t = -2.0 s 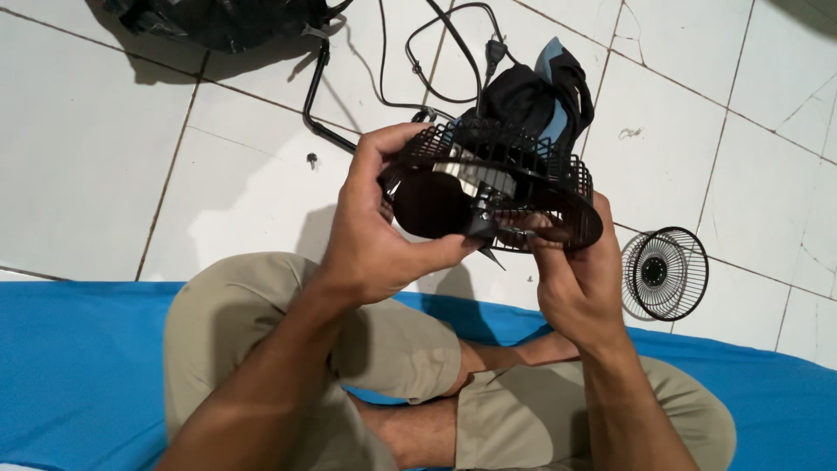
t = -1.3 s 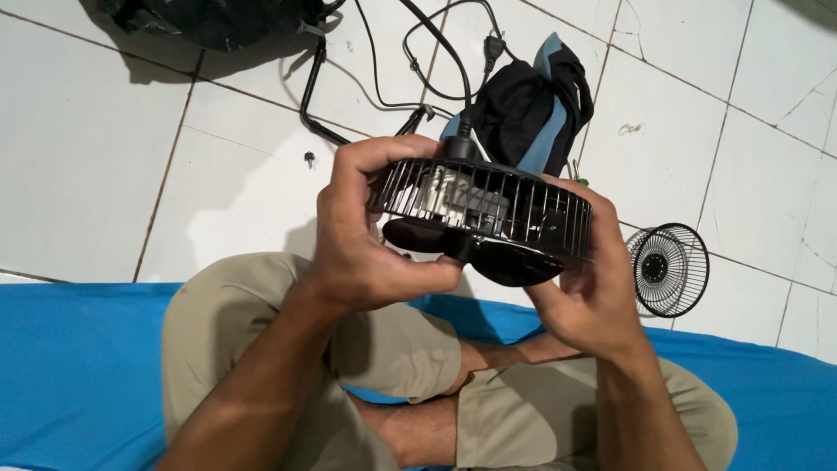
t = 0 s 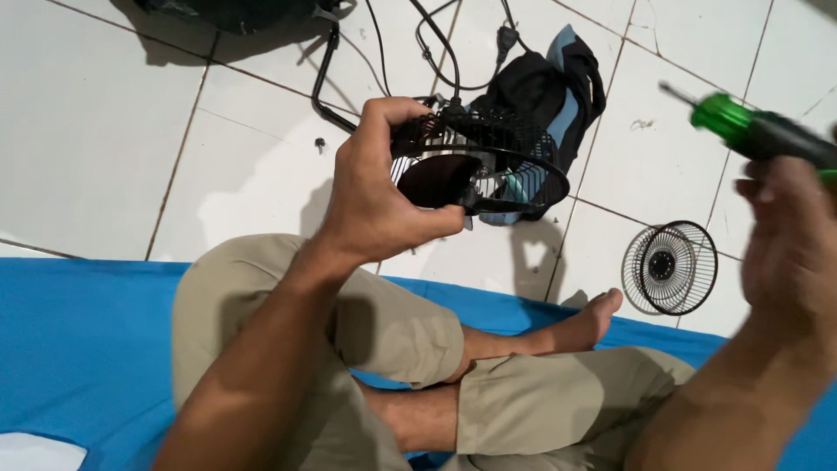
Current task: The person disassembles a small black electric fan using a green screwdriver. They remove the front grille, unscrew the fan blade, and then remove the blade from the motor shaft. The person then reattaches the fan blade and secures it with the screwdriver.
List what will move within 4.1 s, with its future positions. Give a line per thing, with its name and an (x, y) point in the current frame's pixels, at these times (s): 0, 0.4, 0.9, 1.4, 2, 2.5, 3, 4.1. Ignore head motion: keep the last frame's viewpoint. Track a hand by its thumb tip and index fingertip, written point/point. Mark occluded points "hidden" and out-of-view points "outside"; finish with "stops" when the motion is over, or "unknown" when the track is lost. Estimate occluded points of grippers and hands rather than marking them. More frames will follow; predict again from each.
small black electric fan: (473, 164) (479, 185) (475, 169) (471, 168) (473, 170) stops
green and black screwdriver: (758, 133) (675, 201) (588, 192) (580, 190) (579, 193) (579, 194) (579, 193) (583, 200)
left hand: (458, 203)/(421, 114) (461, 218)/(439, 132) (462, 203)/(427, 129) (462, 201)/(428, 132) stops
right hand: (780, 185)/(785, 169) (707, 232)/(775, 182) (601, 209)/(669, 163) (595, 206)/(663, 164) (597, 201)/(665, 163) (620, 197)/(649, 165) (623, 204)/(666, 149) (621, 200)/(668, 195)

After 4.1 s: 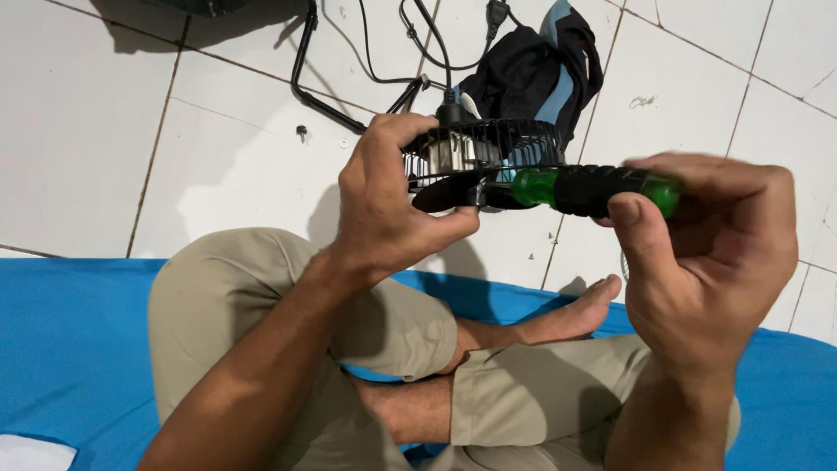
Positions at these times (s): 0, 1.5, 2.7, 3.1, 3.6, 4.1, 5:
left hand: (463, 197)/(428, 125) (462, 198)/(424, 124) (462, 196)/(420, 123) (458, 196)/(422, 122) (463, 205)/(423, 126) (469, 196)/(409, 131) (466, 193)/(406, 131)
right hand: (625, 189)/(675, 183) (623, 196)/(658, 146) (634, 183)/(670, 162) (638, 188)/(653, 147) (632, 222)/(667, 177) (638, 208)/(667, 189) (625, 214)/(649, 157)

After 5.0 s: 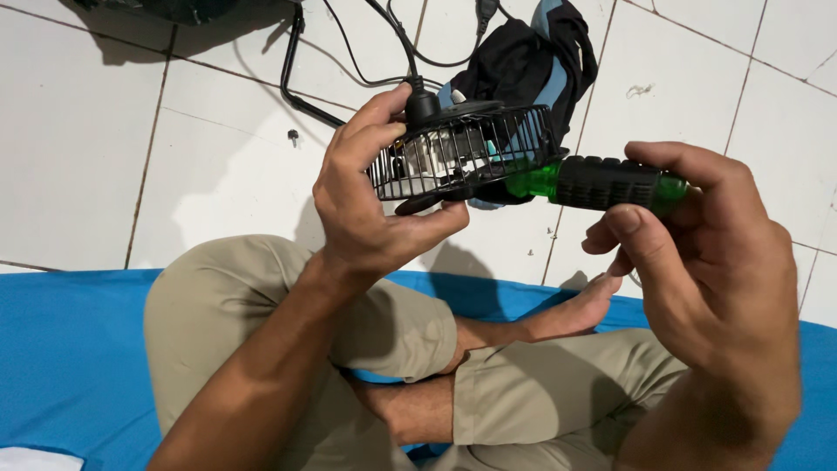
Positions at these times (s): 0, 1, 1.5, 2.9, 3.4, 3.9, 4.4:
small black electric fan: (458, 154) (465, 153) (457, 148) (475, 150) (484, 164) (487, 166) (494, 168)
green and black screwdriver: (588, 183) (589, 189) (594, 175) (610, 173) (628, 186) (643, 196) (639, 207)
left hand: (458, 188)/(391, 127) (463, 186)/(398, 129) (462, 185)/(393, 124) (467, 201)/(408, 119) (476, 209)/(423, 129) (472, 218)/(406, 137) (480, 213)/(413, 140)
right hand: (620, 203)/(644, 142) (645, 199)/(670, 159) (637, 196)/(674, 118) (642, 183)/(688, 108) (674, 199)/(715, 125) (702, 200)/(728, 156) (696, 197)/(716, 181)

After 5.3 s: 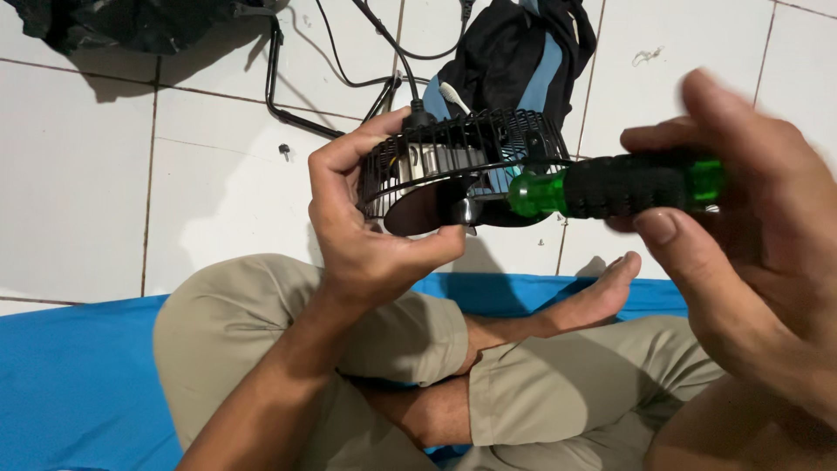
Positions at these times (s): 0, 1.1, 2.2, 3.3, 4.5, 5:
small black electric fan: (462, 169) (466, 170) (469, 171) (416, 122) (433, 104) (403, 116)
green and black screwdriver: (607, 187) (630, 192) (637, 193) (598, 118) (586, 147) (586, 147)
left hand: (457, 216)/(379, 146) (461, 211)/(376, 150) (468, 214)/(384, 153) (304, 107)/(374, 104) (311, 90)/(385, 115) (309, 77)/(390, 74)
right hand: (667, 218)/(708, 101) (653, 203)/(700, 149) (653, 188)/(702, 160) (600, 124)/(622, 130) (507, 131)/(485, 112) (503, 154)/(499, 105)

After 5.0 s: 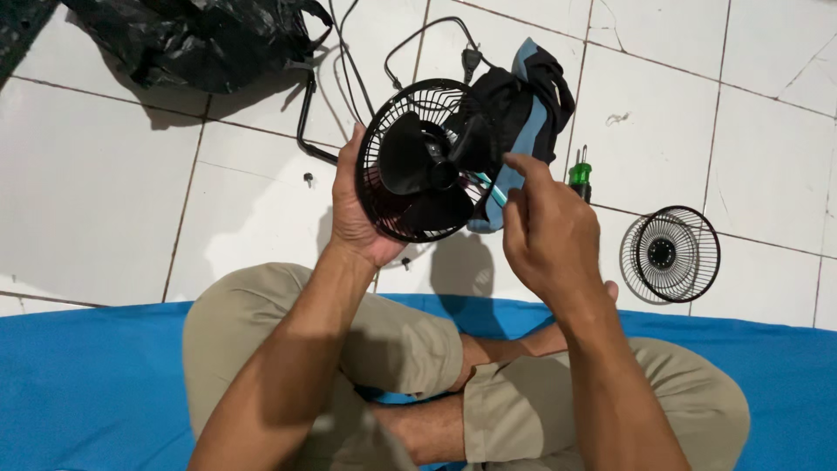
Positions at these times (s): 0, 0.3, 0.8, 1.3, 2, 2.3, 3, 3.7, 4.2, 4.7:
small black electric fan: (429, 161) (435, 175) (431, 171) (432, 171) (433, 171) (433, 170) (436, 176) (442, 177) (431, 174) (438, 176)
left hand: (355, 128)/(420, 128) (383, 137)/(431, 142) (372, 133)/(427, 136) (369, 135)/(425, 136) (368, 134)/(428, 136) (370, 131)/(426, 134) (381, 138)/(430, 148) (389, 143)/(434, 151) (374, 135)/(421, 141) (368, 136)/(426, 138)
right hand: (513, 196)/(510, 155) (511, 201)/(500, 177) (540, 224)/(529, 227) (535, 228)/(521, 215) (529, 224)/(520, 211) (524, 211)/(518, 195) (457, 215)/(473, 177) (460, 210)/(471, 175) (494, 204)/(485, 175) (518, 203)/(516, 133)

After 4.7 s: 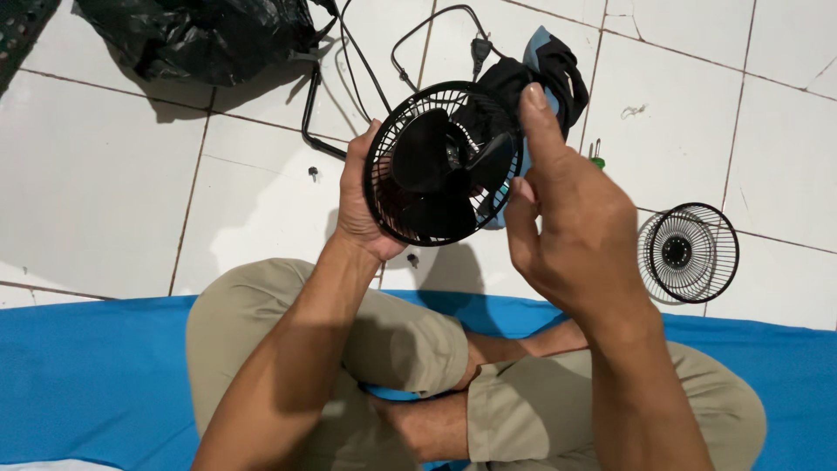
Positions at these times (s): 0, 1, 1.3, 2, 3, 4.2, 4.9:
small black electric fan: (442, 164) (434, 159) (433, 159) (434, 159) (439, 169) (438, 162) (414, 146)
left hand: (370, 122)/(430, 124) (356, 112)/(426, 116) (353, 117)/(421, 120) (356, 121)/(423, 122) (391, 132)/(434, 138) (394, 132)/(424, 137) (341, 115)/(393, 115)
right hand: (526, 192)/(525, 118) (580, 219)/(563, 221) (581, 221)/(562, 222) (507, 197)/(513, 179) (456, 206)/(468, 156) (462, 200)/(466, 160) (526, 255)/(525, 263)

